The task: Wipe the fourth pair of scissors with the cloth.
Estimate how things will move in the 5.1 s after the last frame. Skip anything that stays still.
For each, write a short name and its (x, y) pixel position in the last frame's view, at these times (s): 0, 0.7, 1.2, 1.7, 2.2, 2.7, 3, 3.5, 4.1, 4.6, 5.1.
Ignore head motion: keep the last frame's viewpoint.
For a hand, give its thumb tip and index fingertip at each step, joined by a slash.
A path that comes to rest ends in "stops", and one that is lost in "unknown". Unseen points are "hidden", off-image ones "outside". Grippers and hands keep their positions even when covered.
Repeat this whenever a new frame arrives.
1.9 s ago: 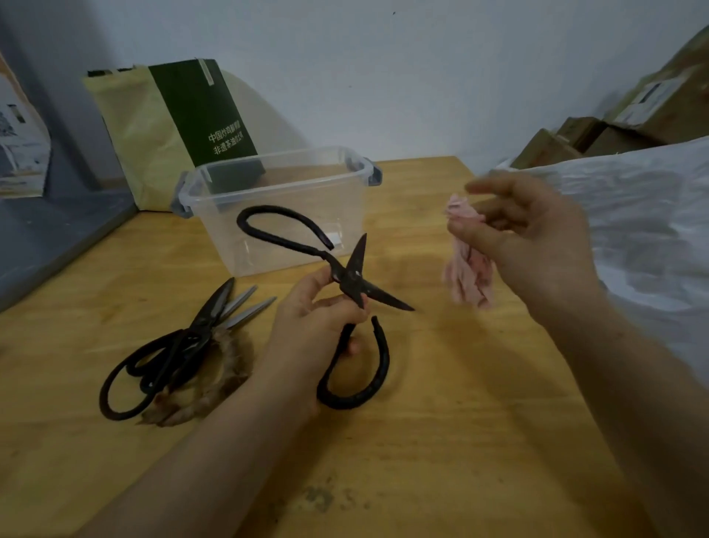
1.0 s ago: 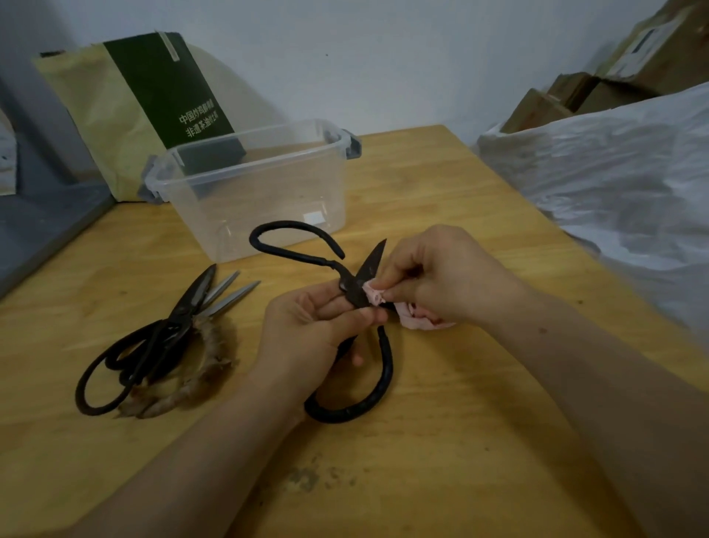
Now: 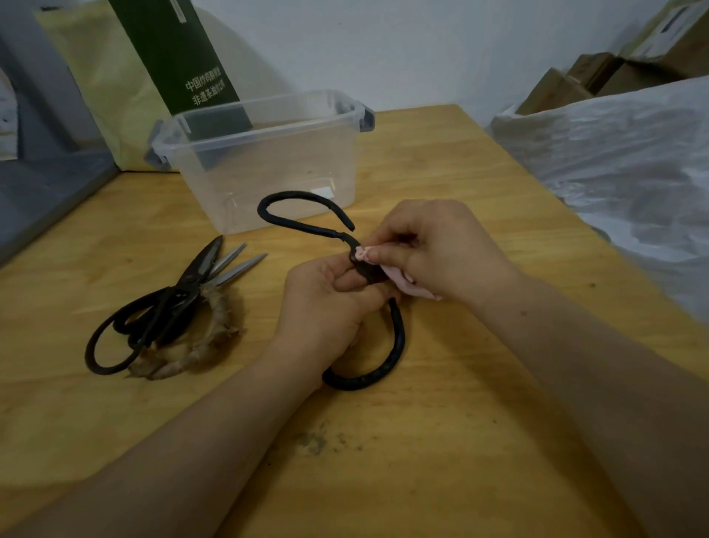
black loop-handled scissors: (368, 267) (367, 267) (367, 269) (366, 268) (370, 264) (371, 256) (373, 261) (367, 257) (366, 251) (364, 250) (356, 244)
pink cloth: (400, 280) (404, 279) (400, 275) (414, 282) (436, 284) (426, 264) (431, 279) (437, 281) (422, 270) (432, 281) (441, 280)
left hand: (394, 287)/(396, 259) (398, 290)/(402, 259) (399, 290)/(400, 259) (399, 290)/(398, 260) (400, 290)/(396, 256) (394, 272)/(394, 245) (398, 279)/(390, 247) (387, 277)/(380, 245) (386, 272)/(384, 243) (382, 271)/(372, 238) (372, 265)/(360, 233)
right hand: (356, 253)/(354, 252) (373, 242)/(380, 251) (362, 254)/(358, 258) (367, 258)/(371, 265) (390, 257)/(395, 258) (386, 233)/(394, 249) (398, 274)/(405, 261) (402, 270)/(410, 261) (386, 252)/(402, 249) (389, 260)/(399, 253) (406, 265)/(412, 255)

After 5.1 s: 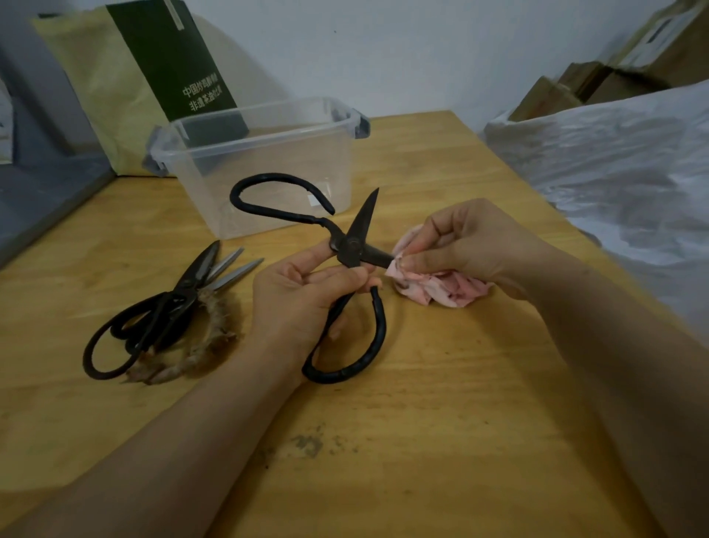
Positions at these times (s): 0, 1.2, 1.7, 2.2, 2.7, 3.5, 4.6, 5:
black loop-handled scissors: (351, 250) (338, 247) (345, 245) (337, 243) (357, 247) (351, 244) (351, 247) (355, 249)
pink cloth: (434, 284) (411, 278) (422, 280) (446, 274) (414, 274) (413, 255) (437, 249) (449, 276)
left hand: (366, 270)/(355, 238) (359, 272)/(357, 240) (364, 272)/(363, 236) (359, 270)/(355, 236) (377, 281)/(369, 231) (379, 279)/(364, 234) (370, 276)/(360, 237) (371, 278)/(361, 239)
right hand: (400, 270)/(406, 260) (377, 258)/(384, 253) (380, 258)/(388, 250) (425, 265)/(432, 255) (379, 254)/(378, 241) (398, 236)/(402, 222) (420, 204)/(419, 201) (416, 240)/(406, 223)

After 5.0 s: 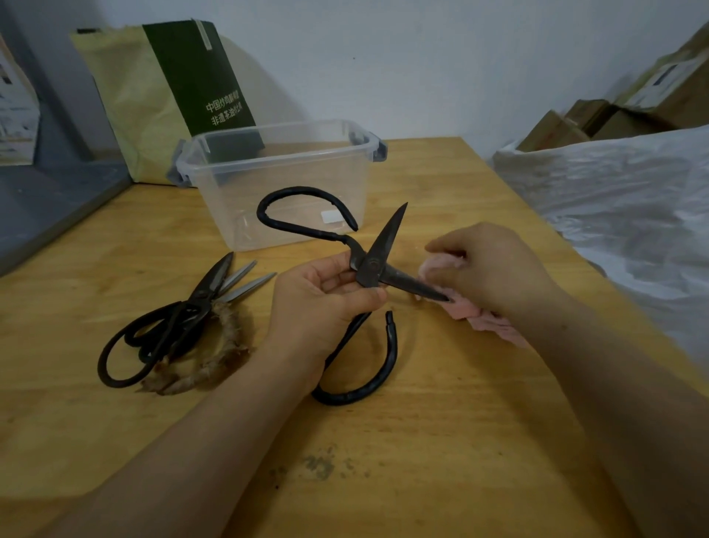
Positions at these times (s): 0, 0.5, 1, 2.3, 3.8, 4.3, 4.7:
black loop-handled scissors: (371, 270) (363, 270) (368, 274) (366, 271) (378, 264) (384, 265) (389, 267)
pink cloth: (461, 301) (418, 297) (398, 283) (412, 300) (415, 270) (425, 280) (428, 277)
left hand: (386, 299)/(377, 260) (389, 299)/(386, 258) (392, 299)/(389, 256) (393, 298)/(382, 255) (397, 295)/(388, 245) (401, 296)/(399, 244) (406, 299)/(404, 244)
right hand: (429, 264)/(420, 246) (369, 279)/(359, 257) (366, 241)/(365, 239) (376, 270)/(381, 253) (388, 237)/(397, 239) (392, 256)/(400, 266) (404, 256)/(387, 245)

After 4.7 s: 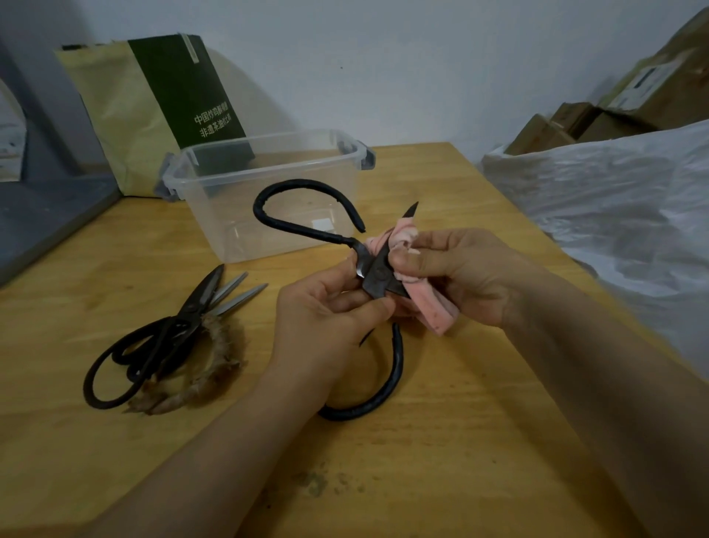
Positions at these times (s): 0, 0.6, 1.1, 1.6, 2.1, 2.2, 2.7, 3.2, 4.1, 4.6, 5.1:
pink cloth: (418, 285) (417, 283) (418, 283) (420, 287) (426, 272) (428, 269) (423, 288) (428, 272) (425, 287) (445, 282) (437, 304)
right hand: (392, 265)/(376, 253) (394, 255)/(378, 263) (392, 255)/(386, 258) (380, 262)/(387, 269) (401, 236)/(407, 244) (405, 229)/(410, 236) (384, 259)/(386, 263) (411, 222)/(413, 231) (393, 237)/(390, 249) (432, 243)/(431, 250) (387, 274)/(401, 277)

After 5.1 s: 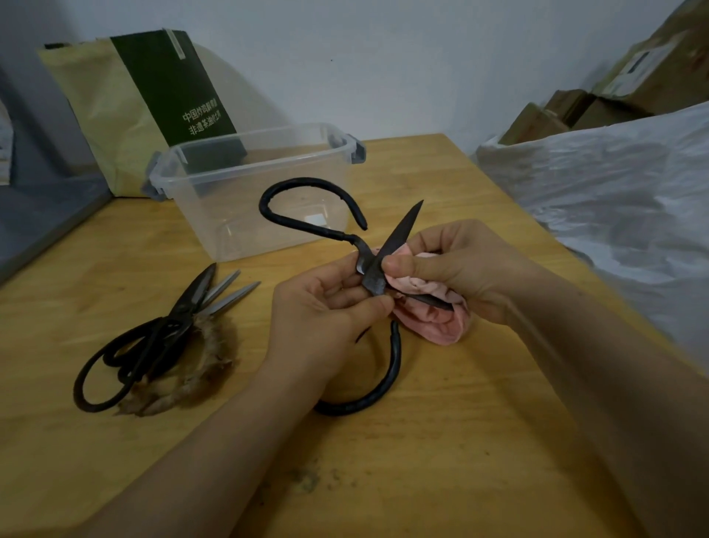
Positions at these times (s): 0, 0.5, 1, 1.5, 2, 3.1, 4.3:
black loop-handled scissors: (373, 275) (367, 275) (358, 277) (354, 278) (357, 279) (362, 272) (362, 273)
pink cloth: (428, 297) (441, 289) (391, 292) (391, 300) (412, 296) (425, 303) (432, 314)
left hand: (394, 307)/(388, 256) (392, 307)/(385, 258) (390, 302)/(383, 257) (387, 303)/(382, 261) (388, 305)/(381, 258) (389, 309)/(374, 251) (383, 314)/(374, 259)
right hand: (377, 268)/(391, 271) (388, 254)/(407, 222) (363, 266)/(358, 267) (364, 286)/(356, 284) (368, 253)/(364, 245) (380, 281)/(372, 281) (412, 299)/(406, 297)

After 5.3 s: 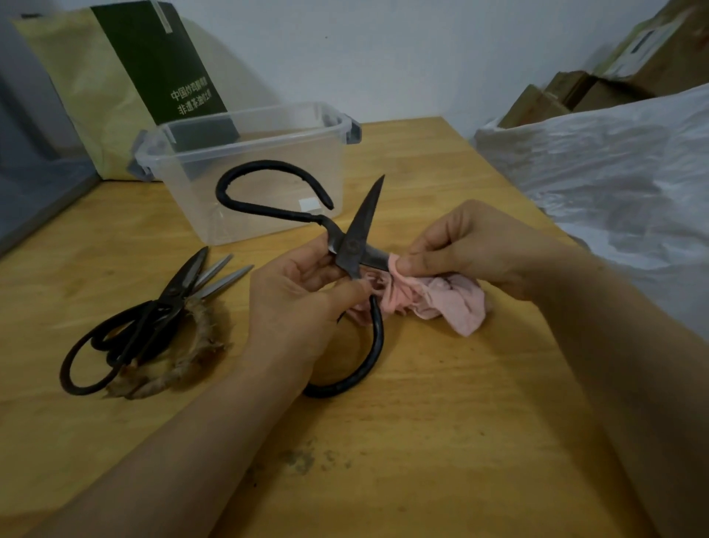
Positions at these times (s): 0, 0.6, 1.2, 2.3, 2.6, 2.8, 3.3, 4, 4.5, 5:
black loop-handled scissors: (350, 252) (350, 253) (349, 252) (356, 250) (358, 252) (357, 255) (356, 256) (364, 253) (367, 255) (376, 255)
pink cloth: (428, 295) (423, 295) (458, 297) (414, 292) (412, 292) (413, 294) (416, 299) (414, 286) (414, 283) (418, 263)
left hand: (379, 290)/(366, 237) (374, 293)/(361, 241) (380, 289)/(363, 237) (380, 289)/(371, 232) (382, 289)/(369, 229) (382, 290)/(371, 229) (377, 289)/(372, 231) (391, 289)/(388, 231) (391, 291)/(393, 234) (397, 292)/(400, 234)
right hand: (393, 273)/(392, 271) (388, 267)/(383, 271) (446, 284)/(444, 280) (369, 241)/(390, 230) (392, 203)/(384, 227) (377, 244)/(380, 227) (369, 240)/(371, 245) (384, 232)/(376, 223) (373, 225)/(383, 202) (390, 195)/(404, 178)

